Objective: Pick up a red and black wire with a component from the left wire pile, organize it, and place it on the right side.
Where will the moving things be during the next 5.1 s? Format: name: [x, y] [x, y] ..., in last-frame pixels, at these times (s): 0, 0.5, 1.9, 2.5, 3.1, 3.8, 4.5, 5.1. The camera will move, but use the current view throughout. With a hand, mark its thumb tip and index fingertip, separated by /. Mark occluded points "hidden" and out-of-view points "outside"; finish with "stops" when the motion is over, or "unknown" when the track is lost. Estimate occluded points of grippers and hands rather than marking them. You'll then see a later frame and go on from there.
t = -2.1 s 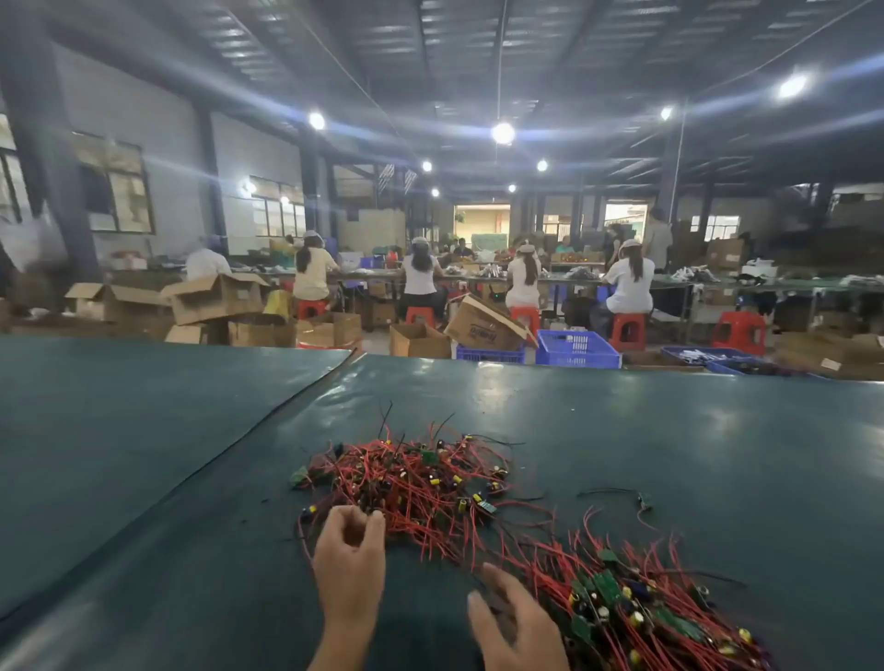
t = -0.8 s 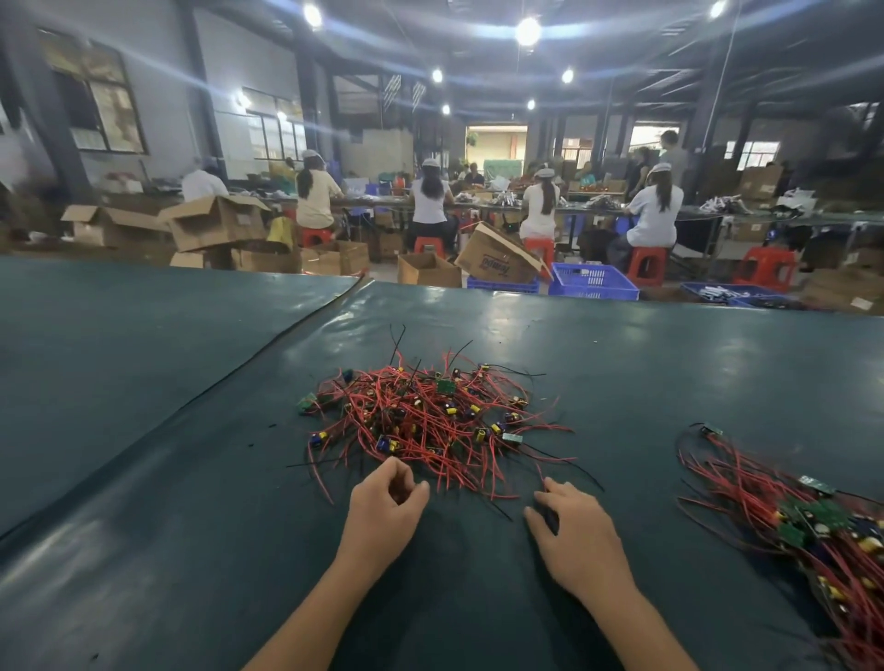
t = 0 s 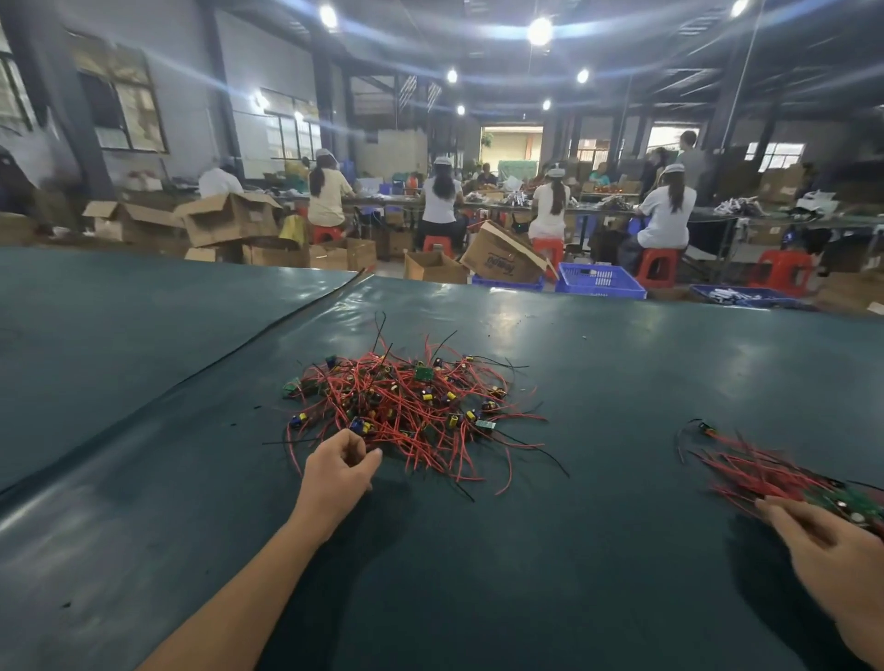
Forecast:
bundle of red and black wired components: [815, 498] [828, 517] [743, 499] [743, 499] [743, 499] [844, 516] outside outside
small circuit board with red and black wires: [485, 425] [485, 425] [440, 444] [451, 470] [457, 484] [456, 490] [458, 490] [435, 467]
left hand: [375, 452]/[358, 463] [372, 452]/[358, 464] [347, 438]/[345, 397] [442, 445]/[457, 471] [436, 460]/[448, 463] [438, 464]/[448, 468] [438, 463]/[449, 466] [421, 447]/[427, 446]
right hand: [766, 518]/[757, 511] [705, 481]/[705, 488] [452, 461]/[455, 458] [470, 503]/[463, 483] [506, 507]/[509, 492] [742, 488]/[746, 495] [675, 470]/[675, 469] [461, 509]/[465, 512]

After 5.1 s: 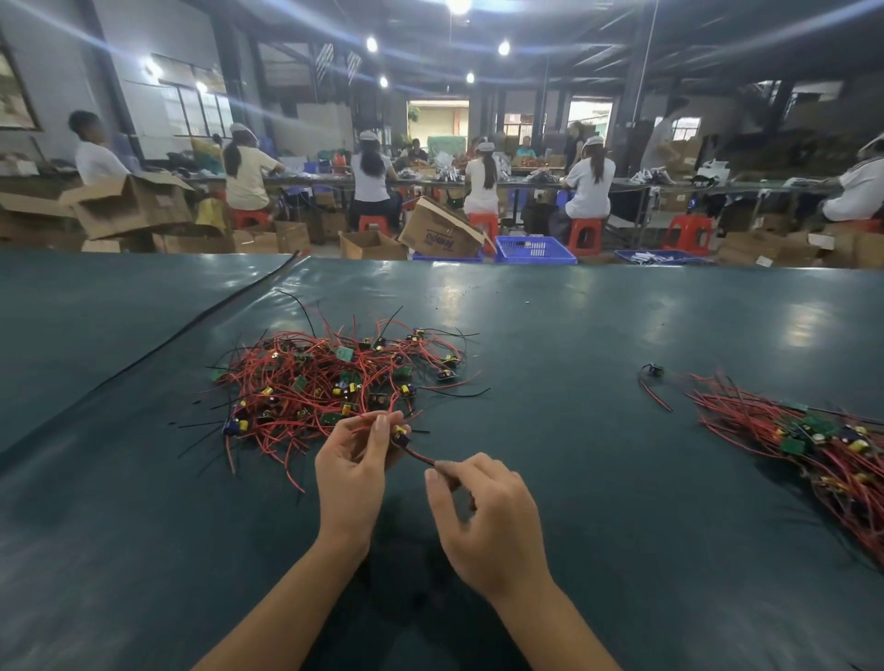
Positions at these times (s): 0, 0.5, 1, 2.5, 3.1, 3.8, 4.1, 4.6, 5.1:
small circuit board with red and black wires: [399, 436] [437, 441] [449, 447] [461, 457] [455, 458] [459, 458] [457, 458] [434, 449] [417, 423]
left hand: [383, 418]/[389, 416] [431, 443]/[427, 423] [421, 422]/[443, 424] [457, 455]/[460, 460] [453, 453]/[457, 460] [457, 452]/[460, 460] [457, 451]/[460, 458] [436, 439]/[436, 452] [408, 422]/[416, 429]
right hand: [430, 470]/[433, 474] [461, 441]/[466, 461] [459, 447]/[446, 454] [488, 436]/[491, 452] [481, 437]/[478, 451] [466, 439]/[463, 456] [502, 434]/[501, 444] [523, 433]/[520, 423] [526, 438]/[519, 424]

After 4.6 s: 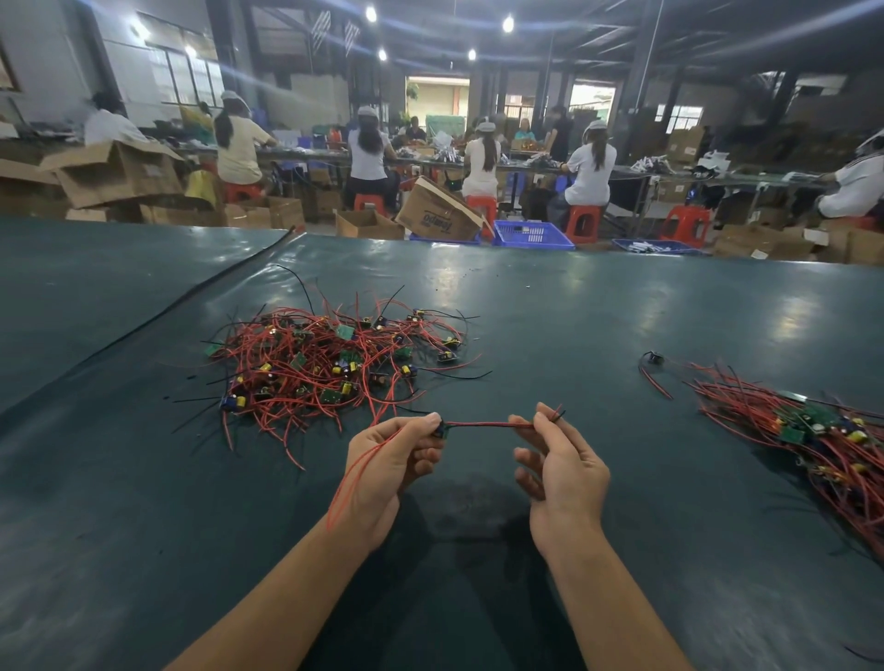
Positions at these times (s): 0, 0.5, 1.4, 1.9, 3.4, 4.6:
small circuit board with red and black wires: [439, 429] [421, 403] [443, 458] [470, 420] [460, 435] [450, 438]
left hand: [441, 419]/[442, 432] [414, 401]/[421, 409] [465, 436]/[455, 466] [481, 449]/[469, 458] [462, 421]/[473, 456] [469, 429]/[476, 460]
right hand: [529, 416]/[526, 406] [532, 420]/[526, 407] [452, 429]/[439, 450] [477, 415]/[472, 429] [570, 414]/[555, 425] [545, 407]/[535, 425]

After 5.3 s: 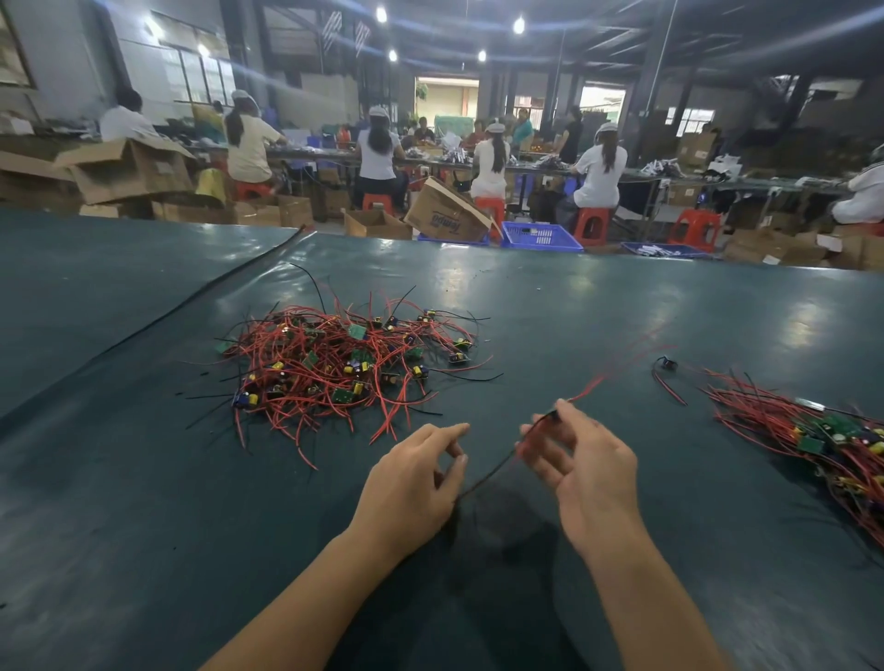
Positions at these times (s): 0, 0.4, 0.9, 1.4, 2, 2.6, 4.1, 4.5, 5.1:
small circuit board with red and black wires: [551, 418] [629, 435] [609, 465] stops
small circuit board with red and black wires: hidden hidden [385, 391] [477, 431] [510, 430] [463, 431] [462, 445] [477, 452] [472, 461]
left hand: [465, 452]/[472, 414] [424, 434]/[427, 409] [392, 392]/[385, 383] [460, 443]/[480, 428] [424, 405]/[453, 434] [455, 427]/[464, 427] [472, 434]/[476, 466] [489, 443]/[485, 480] [493, 455]/[487, 485]
right hand: [552, 403]/[549, 413] [619, 434]/[621, 438] [521, 442]/[533, 424] [484, 429]/[471, 440] [516, 432]/[505, 428] [467, 455]/[471, 425] [518, 420]/[511, 438] [471, 434]/[460, 451] [563, 414]/[574, 428]

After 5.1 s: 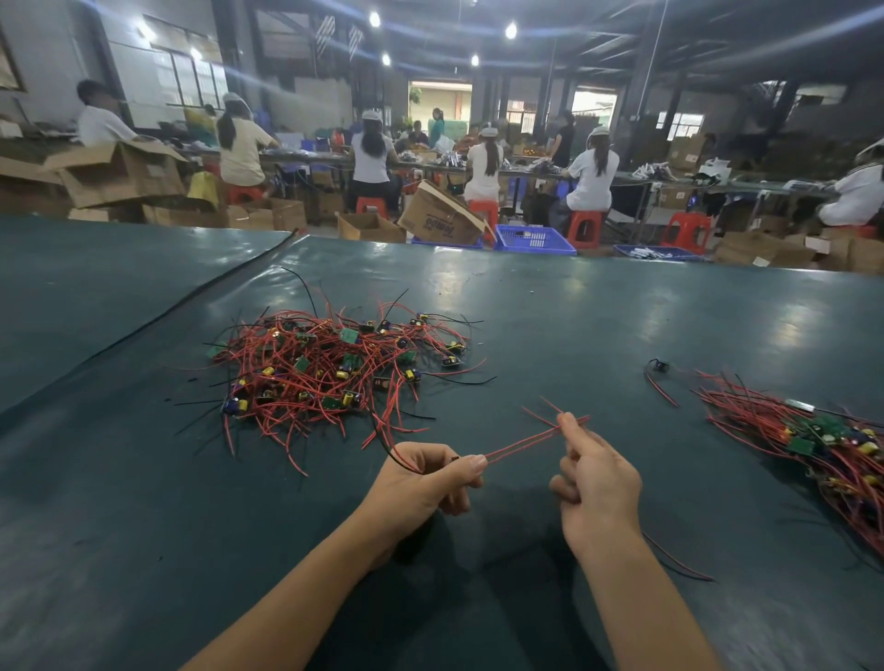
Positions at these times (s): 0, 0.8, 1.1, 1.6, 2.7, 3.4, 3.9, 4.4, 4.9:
small circuit board with red and black wires: [466, 465] [457, 445] [463, 525] [471, 470] [479, 451] [463, 452] [471, 451] [472, 453] [470, 440]
left hand: [486, 459]/[481, 490] [425, 416]/[410, 435] [450, 476]/[458, 461] [461, 448]/[473, 460] [483, 441]/[476, 478] [477, 434]/[467, 474] [479, 440]/[468, 482] [478, 441]/[481, 477] [459, 424]/[485, 458]
right hand: [556, 417]/[567, 431] [445, 465]/[451, 473] [452, 452]/[449, 465] [466, 429]/[467, 414] [485, 422]/[469, 433] [553, 406]/[540, 415] [472, 427]/[459, 443] [570, 404]/[553, 410] [478, 422]/[462, 445]

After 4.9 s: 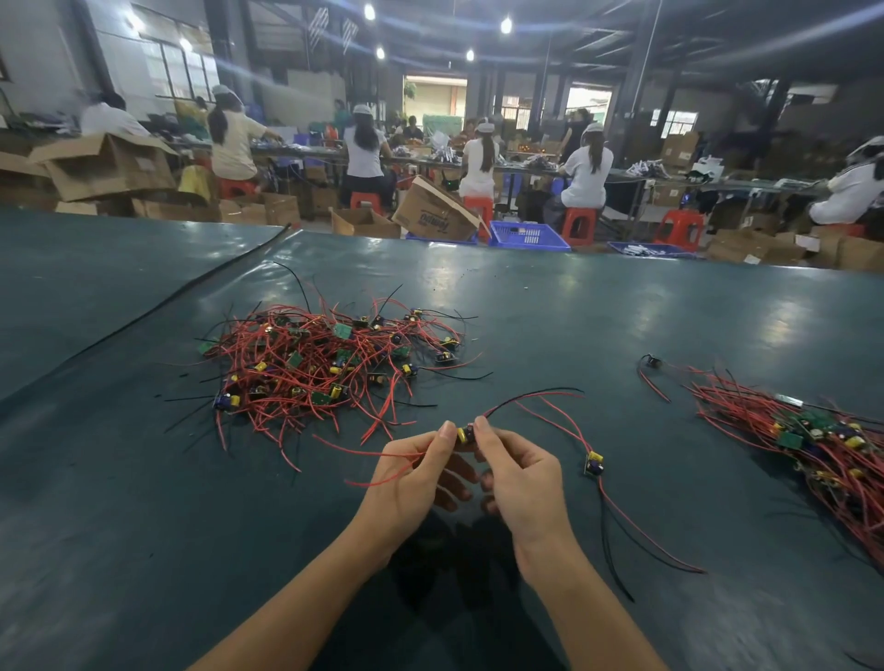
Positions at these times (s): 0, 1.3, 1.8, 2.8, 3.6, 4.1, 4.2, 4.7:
small circuit board with red and black wires: [466, 434] [550, 466] [554, 467] [563, 467] stops
small circuit board with red and black wires: hidden hidden hidden [461, 436] [447, 443] [413, 433] [422, 435] [446, 436]
left hand: [454, 419]/[480, 453] [392, 437]/[376, 398] [397, 436]/[406, 410] [449, 442]/[472, 424] [459, 460]/[463, 423] [406, 411]/[415, 420] [414, 415]/[428, 424] [427, 424]/[441, 435]
right hand: [473, 417]/[457, 440] [528, 448]/[546, 419] [476, 455]/[484, 427] [474, 438]/[473, 417] [463, 441]/[452, 433] [455, 434]/[493, 387] [444, 447]/[462, 412] [479, 429]/[464, 449]

